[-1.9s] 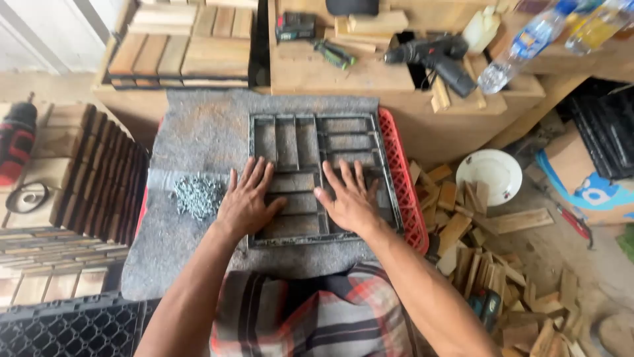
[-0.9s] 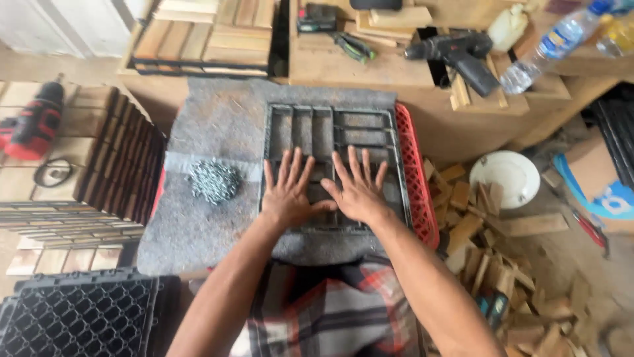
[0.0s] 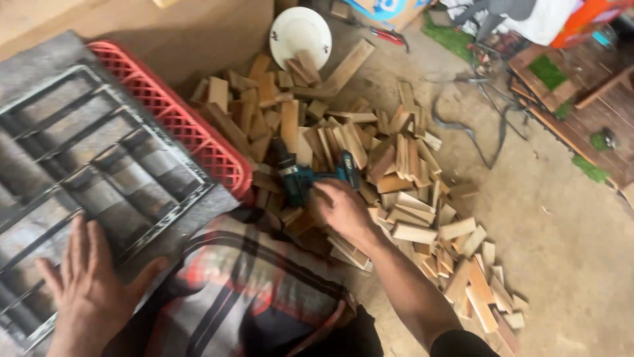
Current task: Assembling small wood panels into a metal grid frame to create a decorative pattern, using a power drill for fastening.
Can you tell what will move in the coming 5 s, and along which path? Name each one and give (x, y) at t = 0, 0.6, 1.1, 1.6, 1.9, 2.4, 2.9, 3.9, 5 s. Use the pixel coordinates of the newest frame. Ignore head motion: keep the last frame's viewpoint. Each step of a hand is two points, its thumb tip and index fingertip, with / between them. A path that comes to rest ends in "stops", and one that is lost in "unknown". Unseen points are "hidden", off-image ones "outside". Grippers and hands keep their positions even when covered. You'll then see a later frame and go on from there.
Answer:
pale beige wood slat: hidden hidden hidden (234, 190) (90, 232) (87, 179) (50, 220) (15, 218) (46, 153)
orange wood slat: hidden hidden hidden (221, 164) (58, 232) outside outside outside outside
tan wood slat: hidden hidden hidden (216, 169) (78, 236) outside outside stops
left hand: (165, 267)/(90, 223) (360, 202)/(354, 169) (340, 205)/(332, 181) (250, 154)/(259, 162) (105, 197)/(127, 192) outside/(15, 241) (8, 228)/(36, 232) (11, 234)/(39, 234) outside/(40, 228)
right hand: (319, 198)/(314, 182) (400, 224)/(393, 196) (386, 214)/(398, 200) (250, 142)/(258, 107) (154, 241)/(155, 182) (148, 181)/(132, 166) (80, 235)/(96, 194) (71, 235)/(74, 173) (91, 150)/(70, 130)

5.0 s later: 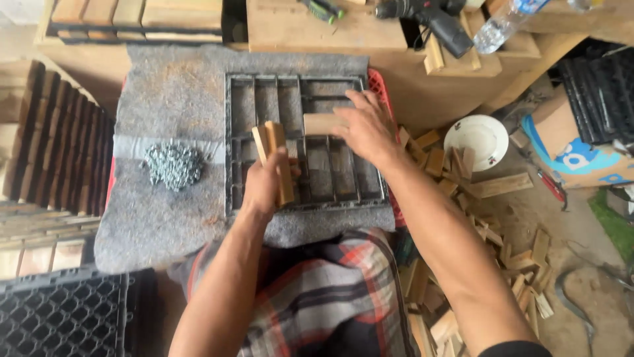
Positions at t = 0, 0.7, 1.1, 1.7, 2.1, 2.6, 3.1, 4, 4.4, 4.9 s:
orange wood slat: (278, 159) (340, 111) (308, 135) (330, 105) stops
tan wood slat: (267, 162) (267, 155) (263, 154) (266, 152) (268, 153) (287, 148) (315, 136) (332, 86) stops
left hand: (285, 148)/(293, 161) (274, 135)/(279, 134) (266, 132)/(271, 132) (270, 128)/(273, 133) (268, 127)/(276, 133) (272, 129)/(280, 115) (286, 123)/(272, 118) (328, 190)/(302, 142) (341, 187)/(334, 151) (513, 287)/(521, 265)
right hand: (336, 133)/(335, 115) (338, 136)/(347, 117) (325, 137)/(306, 117) (345, 112)/(334, 109) (300, 118)/(317, 94) (311, 151)/(305, 141) (331, 135)/(318, 128) (297, 137)/(314, 108) (463, 232)/(466, 215) (448, 319)/(460, 321)

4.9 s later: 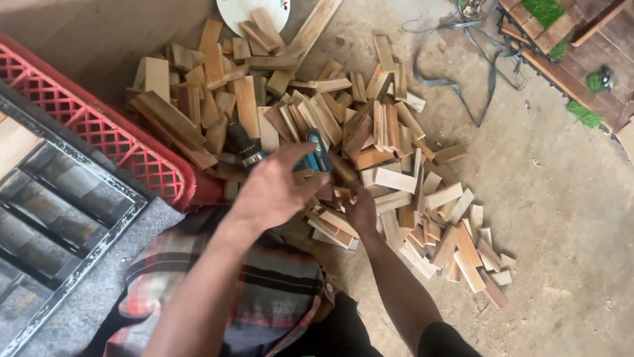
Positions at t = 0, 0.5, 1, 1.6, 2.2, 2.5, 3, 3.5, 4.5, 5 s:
cream wood slat: hidden hidden (354, 176) outside outside outside outside outside outside outside
whitish streaked wood slat: hidden hidden hidden (3, 250) outside outside outside outside outside outside
reddish two-tone wood slat: hidden (304, 164) (288, 169) outside outside outside outside outside outside outside
left hand: (312, 174)/(307, 142) (320, 175)/(315, 177) (317, 161)/(305, 166) outside/(10, 218) outside outside outside outside outside outside
right hand: (340, 199)/(350, 191) (389, 196)/(384, 164) (362, 195)/(361, 184) (61, 193)/(47, 179) outside (57, 254)/(20, 230) (11, 334)/outside (30, 304)/outside outside outside

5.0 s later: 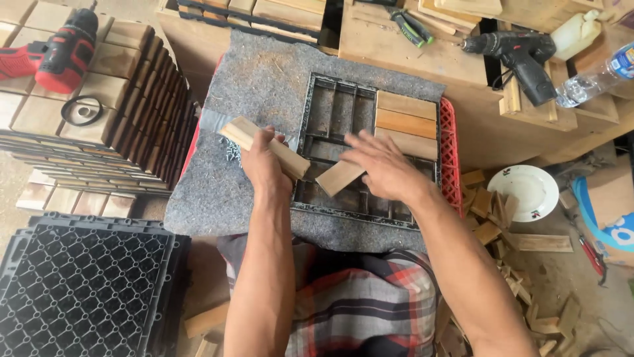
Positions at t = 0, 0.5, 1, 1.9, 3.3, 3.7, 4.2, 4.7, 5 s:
cream wood slat: (346, 172) (328, 147) (335, 151) stops
whitish streaked wood slat: (269, 147) (269, 146) (272, 149) (342, 146) (363, 111) stops
reddish two-tone wood slat: (262, 154) (263, 152) (268, 154) (316, 147) (311, 145) (337, 138) (348, 112) stops
left hand: (270, 132)/(266, 129) (274, 131)/(267, 130) (280, 133)/(269, 133) (314, 125)/(316, 131) (319, 121)/(316, 123) (333, 127)/(341, 115) (340, 114)/(337, 103) (342, 101)/(335, 83) (360, 96)/(351, 78)
right hand: (367, 180)/(342, 159) (337, 165)/(336, 140) (333, 140)/(343, 127) (352, 163)/(351, 138) (376, 146)/(368, 139) (331, 179)/(351, 139) (339, 145)/(351, 125) (342, 145)/(348, 124) (346, 143)/(351, 120)

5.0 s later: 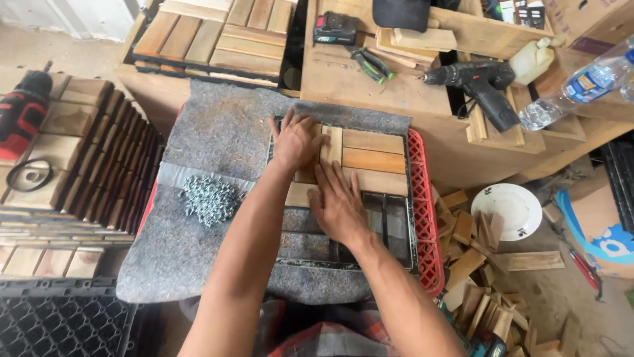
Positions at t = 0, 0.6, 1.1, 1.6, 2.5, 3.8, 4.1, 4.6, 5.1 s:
golden-brown wood slat: hidden hidden hidden hidden hidden (462, 274) (387, 218) (359, 226) (357, 227)
dark brown wood slat: hidden hidden hidden hidden hidden (396, 249) (284, 205) (281, 204) (289, 209)
yellowish wood slat: hidden hidden hidden hidden hidden (368, 235) (254, 196) (249, 198) (258, 199)
left hand: (325, 138)/(316, 121) (328, 139)/(315, 128) (315, 145)/(314, 125) (343, 176)/(329, 147) outside (413, 252)/(409, 230) (283, 195)/(286, 188) (277, 188)/(272, 179) (288, 193)/(282, 187)
right hand: (310, 192)/(315, 166) (311, 192)/(312, 166) (306, 204)/(314, 167) (380, 251)/(386, 217) outside (505, 290)/(464, 277) (394, 244)/(404, 221) (334, 253)/(356, 223) (353, 269)/(354, 244)

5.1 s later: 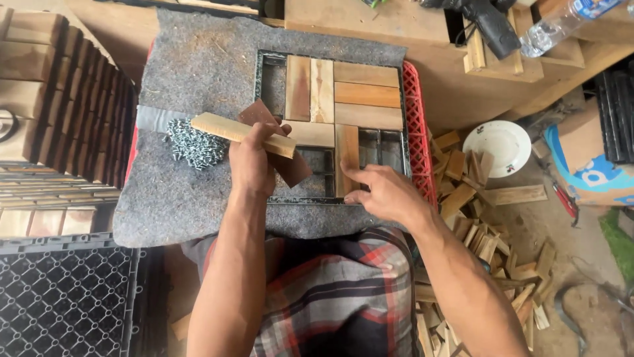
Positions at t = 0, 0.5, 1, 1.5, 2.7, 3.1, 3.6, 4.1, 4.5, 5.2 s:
golden-brown wood slat: (348, 161) (349, 159) (356, 136) (310, 131) (270, 82) stops
dark brown wood slat: (276, 144) (280, 145) (253, 149) (228, 139) (219, 126) (307, 138) (396, 164) (346, 155) (346, 156) (365, 150)
yellowish wood slat: (244, 135) (250, 137) (226, 138) (197, 139) (196, 131) (275, 130) (267, 131) (263, 132) (266, 133) (353, 149)
left hand: (275, 125)/(268, 122) (282, 127)/(269, 120) (258, 134)/(248, 125) (222, 123)/(225, 116) (222, 115)/(216, 100) (287, 153)/(287, 129) (287, 147)/(285, 108) (284, 147)/(278, 107) (288, 147)/(282, 106) (372, 179)/(360, 137)
right hand: (344, 200)/(345, 177) (332, 187)/(352, 164) (343, 174)/(365, 134) (328, 126)/(302, 109) (245, 81)/(257, 66) (299, 168)/(305, 114) (407, 149)/(378, 145) (332, 153)/(340, 136) (336, 197)/(337, 172) (341, 200)/(352, 153)

